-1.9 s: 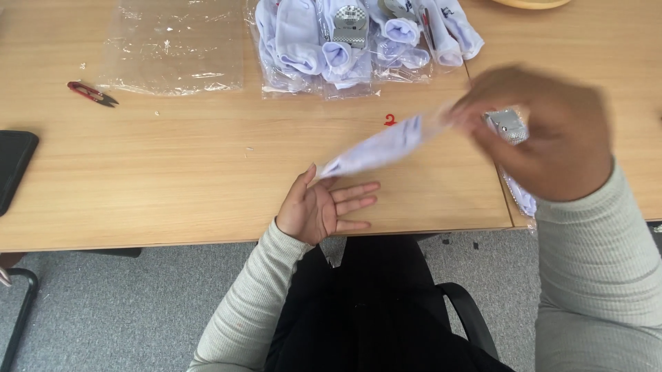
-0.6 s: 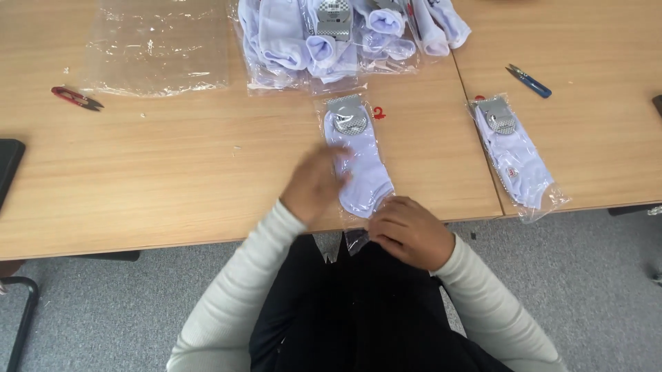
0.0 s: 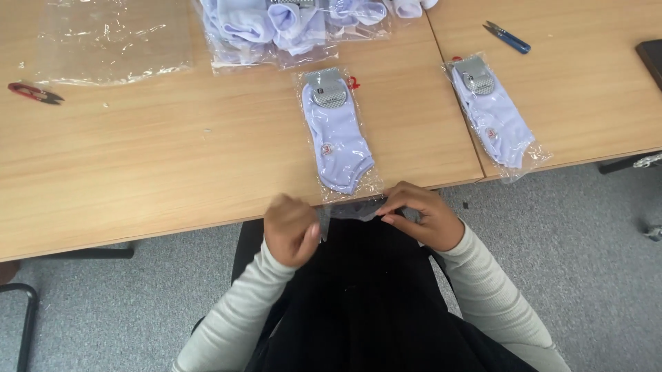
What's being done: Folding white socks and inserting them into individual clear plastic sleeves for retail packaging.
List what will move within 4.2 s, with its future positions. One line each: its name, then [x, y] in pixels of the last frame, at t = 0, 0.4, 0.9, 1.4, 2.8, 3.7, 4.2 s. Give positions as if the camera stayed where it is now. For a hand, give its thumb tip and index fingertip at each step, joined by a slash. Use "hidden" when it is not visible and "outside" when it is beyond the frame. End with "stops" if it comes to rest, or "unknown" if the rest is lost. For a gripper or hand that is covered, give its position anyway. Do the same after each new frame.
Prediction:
left hand: [317, 227]/[318, 236] [353, 210]/[367, 214] [357, 206]/[370, 211] [347, 195]/[361, 201] [336, 181]/[326, 179] [330, 179]/[319, 176] [321, 122]/[291, 119]
right hand: [384, 217]/[378, 212] [369, 218]/[365, 211] [367, 219]/[368, 219] [360, 211]/[363, 211] [350, 151]/[353, 150] [360, 141]/[374, 126] [368, 89]/[369, 70]

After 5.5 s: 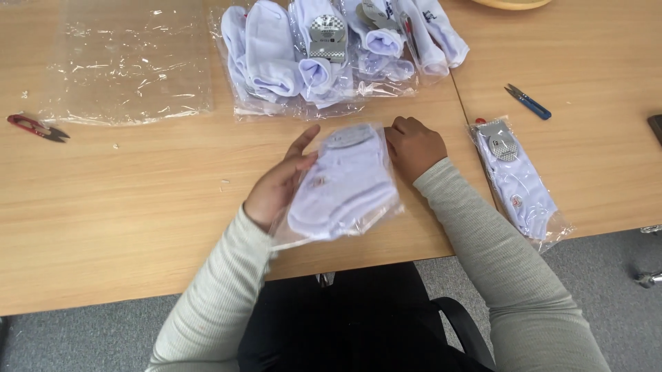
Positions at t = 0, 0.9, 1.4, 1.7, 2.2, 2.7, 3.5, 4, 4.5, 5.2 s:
white socks in clear plastic sleeve: [343, 184] [341, 210] [343, 222] [338, 224] [339, 223] [337, 229] [340, 220] [361, 185] [544, 178] [532, 180]
small red plastic hook: hidden [392, 127] [401, 134] [387, 162] [386, 157] [381, 161] [376, 148] [331, 111] [520, 103] [491, 114]
left hand: [316, 158]/[316, 130] [345, 178]/[327, 149] [354, 187]/[351, 156] [356, 189]/[365, 166] [364, 191]/[367, 161] [361, 196]/[364, 168] [358, 188]/[356, 158] [331, 152]/[329, 128] [355, 187]/[359, 166] [350, 181]/[356, 172]
right hand: [388, 140]/[389, 139] [395, 123]/[392, 121] [392, 141]/[393, 128] [386, 158]/[385, 150] [385, 155]/[385, 146] [379, 161]/[383, 152] [376, 153]/[378, 138] [378, 175]/[370, 176] [577, 166]/[574, 175] [548, 144]/[564, 133]

